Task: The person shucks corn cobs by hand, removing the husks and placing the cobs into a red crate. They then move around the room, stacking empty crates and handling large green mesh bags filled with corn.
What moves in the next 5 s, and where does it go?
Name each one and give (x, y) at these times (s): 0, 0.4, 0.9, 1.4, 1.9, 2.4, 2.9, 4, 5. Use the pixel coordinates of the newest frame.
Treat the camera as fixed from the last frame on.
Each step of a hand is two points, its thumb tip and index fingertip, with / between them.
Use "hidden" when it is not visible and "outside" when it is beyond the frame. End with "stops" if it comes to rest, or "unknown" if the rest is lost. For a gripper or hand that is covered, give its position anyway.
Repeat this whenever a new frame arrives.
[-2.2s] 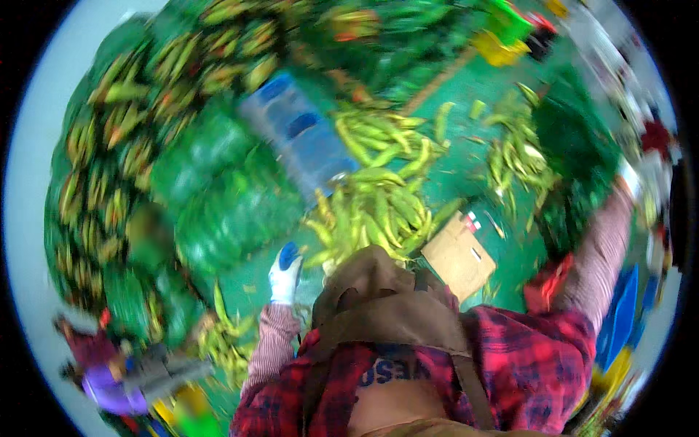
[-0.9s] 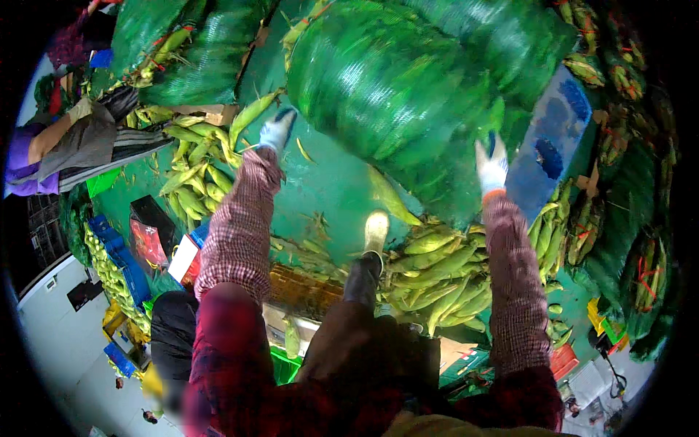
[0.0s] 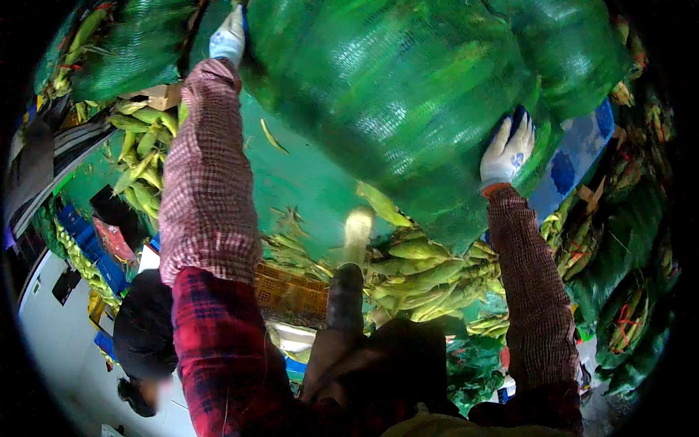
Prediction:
large green mesh sack of corn: (388, 93) (377, 110) (378, 106) (385, 125) (403, 209) (421, 235) (446, 261) (442, 226) (451, 272)
knife: hidden hidden hidden hidden hidden hidden hidden (449, 354) (457, 292)
left hand: (232, 11)/(231, 9) (221, 29)/(221, 19) (235, 38)/(230, 33) (222, 67)/(219, 63) (288, 268)/(288, 258) (334, 282)/(331, 276) (411, 277)/(398, 264) (404, 248)/(391, 229) (443, 278)/(442, 263)
right hand: (504, 120)/(524, 110) (505, 115)/(523, 104) (508, 119)/(525, 108) (507, 114)/(523, 101) (487, 216)/(502, 198) (468, 271)/(477, 259) (439, 315)/(455, 304) (440, 353)/(439, 352) (448, 300)/(455, 296)

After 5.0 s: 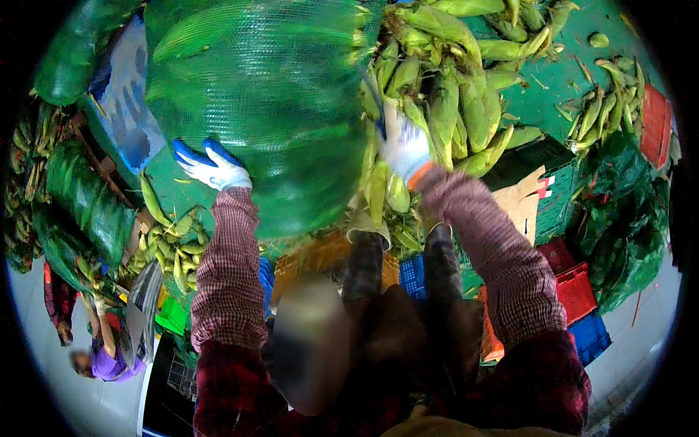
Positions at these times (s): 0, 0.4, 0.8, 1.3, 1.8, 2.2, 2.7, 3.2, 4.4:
large green mesh sack of corn: (262, 109) (262, 109) (262, 109) (246, 95) (248, 95) (245, 105) (236, 102) (238, 113) (292, 80)
knife: (375, 106) (386, 134) (392, 215) (364, 184) (358, 217) (348, 210) (343, 210) (338, 210) (308, 40)
left hand: (207, 142)/(174, 143) (201, 141)/(174, 142) (226, 143)/(195, 136) (327, 153)/(329, 139) (308, 202)/(304, 200) (315, 193)/(313, 191) (312, 199)/(306, 194) (309, 217)/(303, 215) (214, 136)/(182, 137)
right hand: (377, 129)/(386, 113) (386, 171)/(394, 157) (389, 226)/(393, 216) (366, 202)/(374, 193) (359, 232)/(364, 221) (356, 226)/(362, 203) (367, 213)/(362, 197) (355, 230)/(353, 217) (345, 81)/(347, 45)

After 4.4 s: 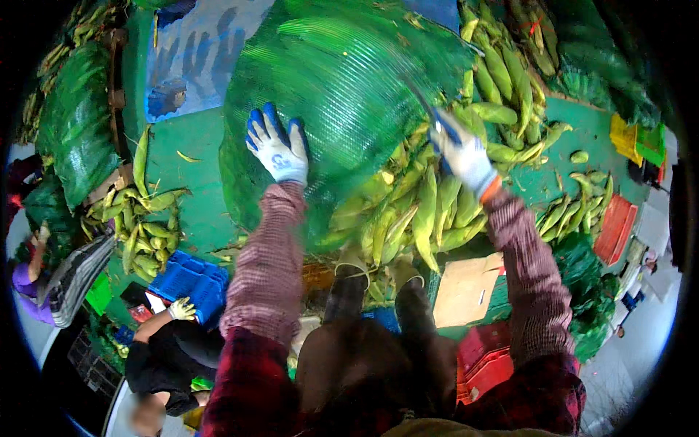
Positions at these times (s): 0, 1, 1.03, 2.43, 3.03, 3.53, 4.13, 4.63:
knife: (422, 101) (438, 37) (438, 36) (477, 90) (456, 102) (448, 132) (275, 213) (349, 226)
left hand: (299, 123)/(269, 106) (304, 131)/(272, 113) (303, 132)/(270, 114) (287, 130)/(262, 112) (293, 125)/(269, 106) (341, 199)/(314, 183) (346, 286)/(341, 280) (341, 304)/(341, 294)
right hand: (434, 138)/(439, 117) (445, 48)/(450, 34) (441, 47)/(447, 33) (471, 100)/(469, 112) (445, 115)/(455, 123) (457, 162)/(456, 169) (287, 227)/(292, 212) (369, 241)/(371, 226)

